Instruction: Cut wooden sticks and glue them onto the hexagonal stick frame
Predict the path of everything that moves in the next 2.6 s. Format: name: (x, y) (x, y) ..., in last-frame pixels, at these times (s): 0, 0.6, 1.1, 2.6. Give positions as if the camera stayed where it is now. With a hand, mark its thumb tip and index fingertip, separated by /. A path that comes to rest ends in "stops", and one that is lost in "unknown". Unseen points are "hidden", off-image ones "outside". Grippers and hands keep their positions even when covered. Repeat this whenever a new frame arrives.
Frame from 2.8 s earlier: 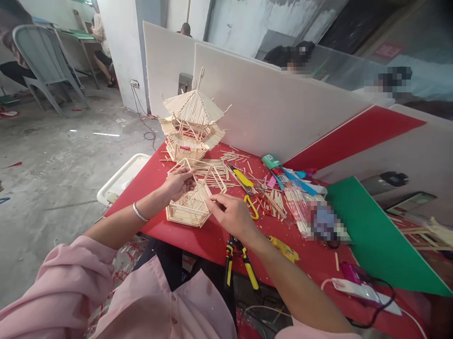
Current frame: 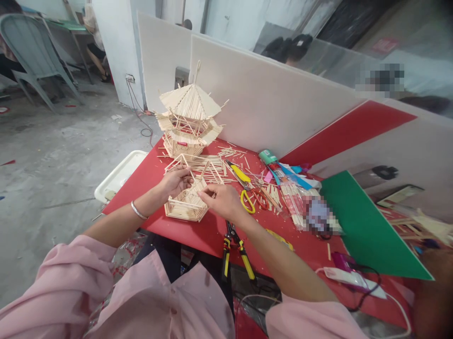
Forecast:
right hand: (200, 192)/(202, 199) (200, 192)/(202, 199) (200, 192)/(201, 199) (283, 253)/(284, 246)

